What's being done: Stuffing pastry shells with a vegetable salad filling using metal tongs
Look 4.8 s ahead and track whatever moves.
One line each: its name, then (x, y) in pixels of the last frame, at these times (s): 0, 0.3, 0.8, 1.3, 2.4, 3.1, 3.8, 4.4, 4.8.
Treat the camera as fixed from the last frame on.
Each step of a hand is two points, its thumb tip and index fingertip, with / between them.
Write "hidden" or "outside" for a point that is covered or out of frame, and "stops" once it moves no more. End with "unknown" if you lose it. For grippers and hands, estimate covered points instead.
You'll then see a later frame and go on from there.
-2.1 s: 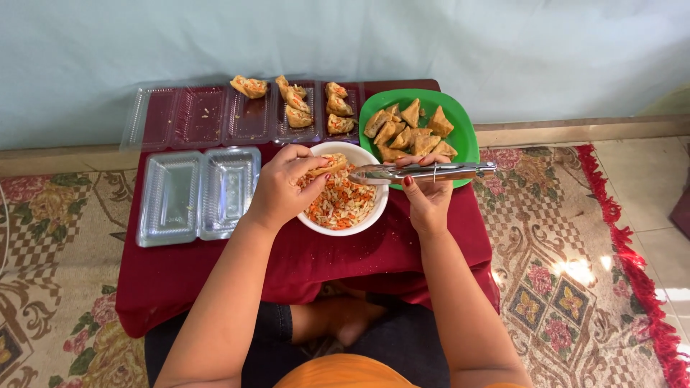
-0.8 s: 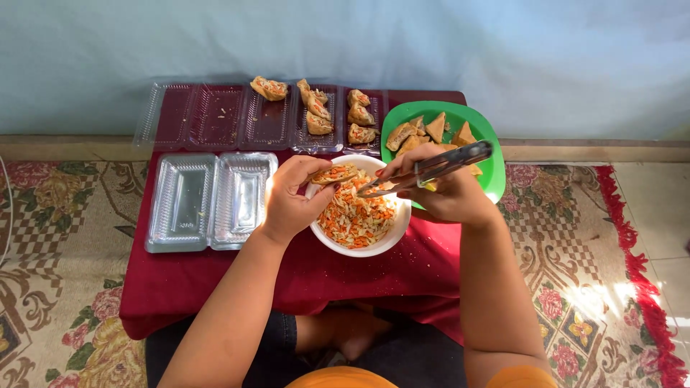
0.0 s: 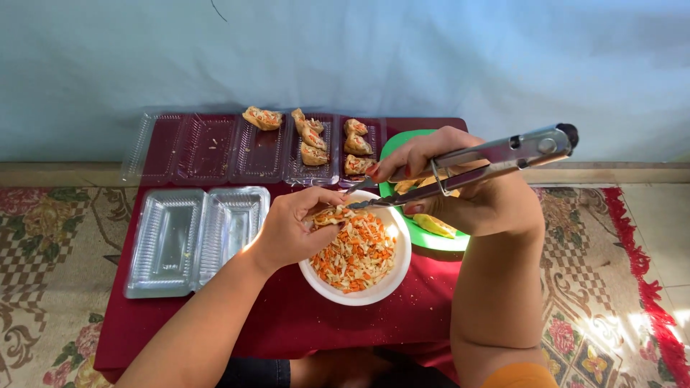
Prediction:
metal tongs: (461, 170) (436, 187) (427, 193) (435, 194) (429, 199) (449, 204) (429, 205) (418, 216) (420, 211)
golden fried pastry shell: (331, 217) (332, 218) (327, 216) (331, 214) (330, 214) (332, 216) (322, 202) (322, 202) (329, 213)
left hand: (333, 225)/(340, 204) (336, 230)/(334, 209) (325, 229)/(340, 192) (342, 225)/(342, 182) (331, 240)/(341, 182) (326, 253)/(342, 188) (320, 235)/(328, 176) (319, 235)/(327, 174) (335, 249)/(333, 187)
right hand: (407, 203)/(412, 176) (384, 216)/(376, 187) (381, 220)/(362, 186) (384, 221)/(369, 187) (380, 214)/(376, 207) (402, 213)/(391, 213) (390, 229)/(381, 214) (393, 233)/(398, 214) (393, 232)/(395, 211)

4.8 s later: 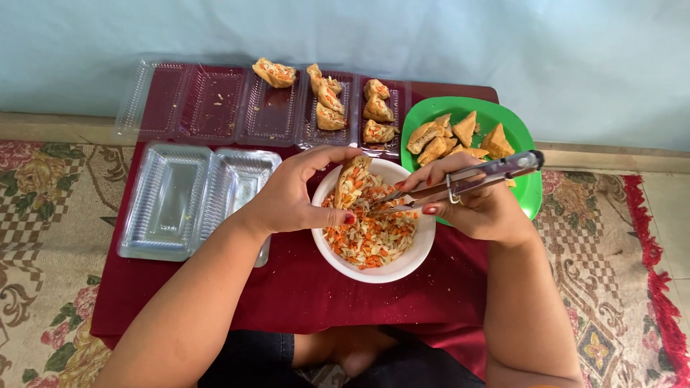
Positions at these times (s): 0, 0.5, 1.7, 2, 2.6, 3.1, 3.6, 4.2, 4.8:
metal tongs: (457, 185) (501, 180) (513, 176) (508, 179) (510, 184) (503, 186) (463, 219) (532, 215) (502, 158)
golden fried pastry shell: (350, 183) (351, 195) (349, 196) (353, 196) (352, 197) (352, 199) (339, 168) (344, 186) (351, 181)
left hand: (356, 224)/(356, 155) (355, 231)/(360, 170) (360, 230)/(361, 166) (358, 230)/(362, 169) (358, 232)/(364, 172) (356, 231)/(363, 174) (335, 204)/(346, 147) (334, 202)/(355, 168) (341, 188)/(359, 166)
right hand: (423, 207)/(428, 184) (460, 195)/(489, 172) (472, 196)/(497, 166) (470, 196)/(495, 170) (472, 206)/(500, 176) (465, 207)/(492, 178) (431, 241)/(437, 212) (464, 236)/(506, 195) (474, 179)/(504, 140)

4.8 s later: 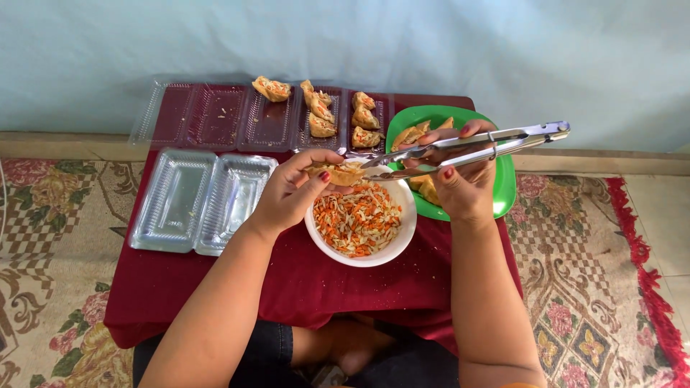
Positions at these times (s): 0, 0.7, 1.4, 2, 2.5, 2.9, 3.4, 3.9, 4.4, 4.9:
metal tongs: (466, 150) (466, 152) (448, 155) (451, 155) (450, 153) (452, 153) (455, 153) (449, 167) (450, 172) (457, 170)
golden fried pastry shell: (339, 174) (341, 179) (340, 182) (341, 183) (342, 180) (343, 180) (346, 180) (344, 173) (339, 173) (347, 186)
left hand: (330, 178)/(345, 161) (339, 190)/(338, 172) (343, 190)/(348, 177) (346, 191)/(348, 177) (345, 191)/(335, 183) (341, 192)/(325, 182) (346, 191)/(340, 164) (342, 183)/(344, 172) (338, 184)/(343, 154) (348, 197)/(352, 166)
right hand: (443, 168)/(468, 136) (447, 165)/(471, 136) (425, 168)/(448, 140) (424, 167)/(448, 139) (423, 165)/(446, 138) (425, 164)/(448, 137) (428, 163)/(451, 138) (415, 188)/(437, 156) (415, 190)/(436, 166) (422, 186)/(450, 160)

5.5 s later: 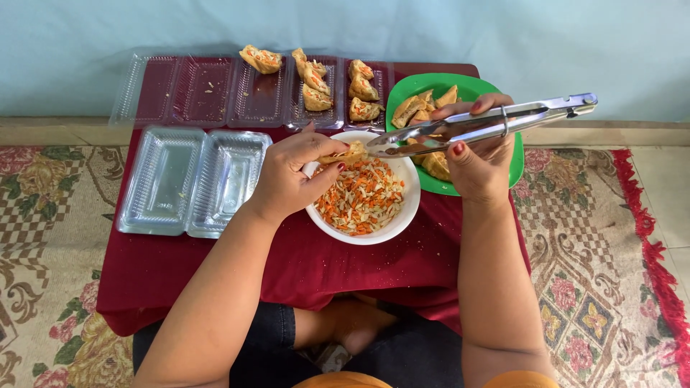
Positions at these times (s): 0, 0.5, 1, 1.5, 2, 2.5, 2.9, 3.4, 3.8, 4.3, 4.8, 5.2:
metal tongs: (481, 124) (428, 149) (479, 139) (466, 143) (487, 128) (459, 136) (443, 153) (474, 146) (424, 171) (472, 150) (459, 148) (467, 151)
left hand: (339, 163)/(346, 148) (335, 155)/(338, 140) (336, 165)/(340, 131) (338, 170)/(346, 143) (339, 167)/(346, 149) (339, 167)/(342, 151) (337, 167)/(340, 143) (333, 166)/(339, 142) (333, 162)/(339, 137) (329, 161)/(341, 131) (335, 168)/(346, 141) (336, 170)/(343, 136)
right hand: (452, 143)/(482, 113) (390, 171)/(408, 145) (439, 154)/(473, 129) (425, 158)/(457, 131) (449, 138)/(487, 112) (413, 156)/(441, 128) (399, 182)/(417, 149) (433, 175)/(458, 138) (390, 199)/(396, 173) (426, 172)/(450, 142) (417, 166)/(449, 137) (425, 170)/(459, 139)

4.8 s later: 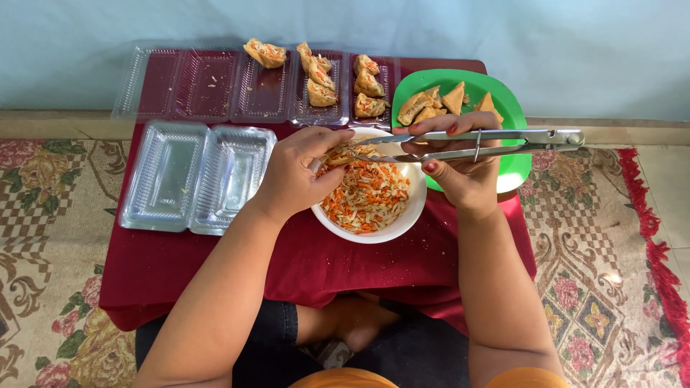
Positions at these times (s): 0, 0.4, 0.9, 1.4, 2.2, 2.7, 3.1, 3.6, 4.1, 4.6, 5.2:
metal tongs: (468, 144) (477, 147) (469, 149) (464, 150) (486, 138) (466, 137) (488, 157) (445, 172) (419, 193) (485, 148) (466, 161)
golden fried pastry shell: (344, 156) (344, 154) (344, 155) (344, 155) (350, 145) stops
right hand: (425, 162)/(458, 132) (433, 166)/(468, 135) (426, 171)/(458, 138) (420, 173)/(452, 140) (446, 164)/(472, 129) (419, 161)/(442, 130) (435, 191)/(450, 157) (402, 193)/(405, 175) (384, 219)/(390, 200) (442, 176)/(458, 144) (426, 189)/(441, 160)

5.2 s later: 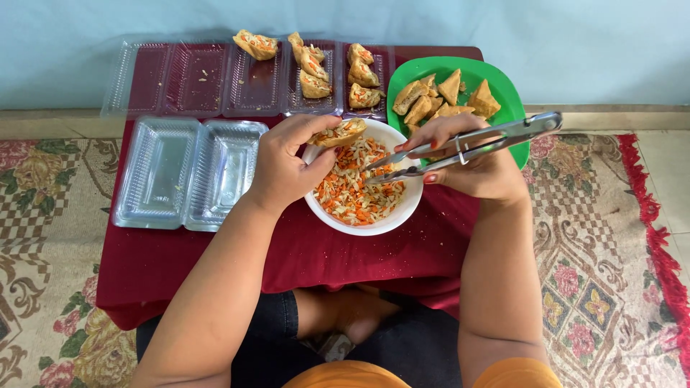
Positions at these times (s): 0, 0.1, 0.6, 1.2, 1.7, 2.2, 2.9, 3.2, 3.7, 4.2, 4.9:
metal tongs: (461, 148) (450, 154) (432, 164) (488, 134) (470, 142) (474, 110) (464, 108) (458, 106) (447, 108) (471, 115) (493, 99)
left hand: (330, 145)/(338, 121) (330, 145)/(338, 120) (333, 146)/(340, 122) (333, 155)/(340, 124) (336, 155)/(341, 123) (337, 152)/(344, 140) (332, 155)/(344, 136) (333, 157)/(340, 119) (333, 159)/(339, 116) (332, 156)/(339, 118) (333, 152)/(347, 133)
right hand: (421, 178)/(435, 147) (408, 184)/(419, 155) (393, 182)/(401, 165) (446, 145)/(483, 124) (425, 156)/(459, 129) (448, 116)/(475, 94) (441, 111)/(462, 92) (445, 107)/(459, 91) (433, 110)/(447, 93) (449, 119)/(473, 97) (479, 99)/(499, 85)

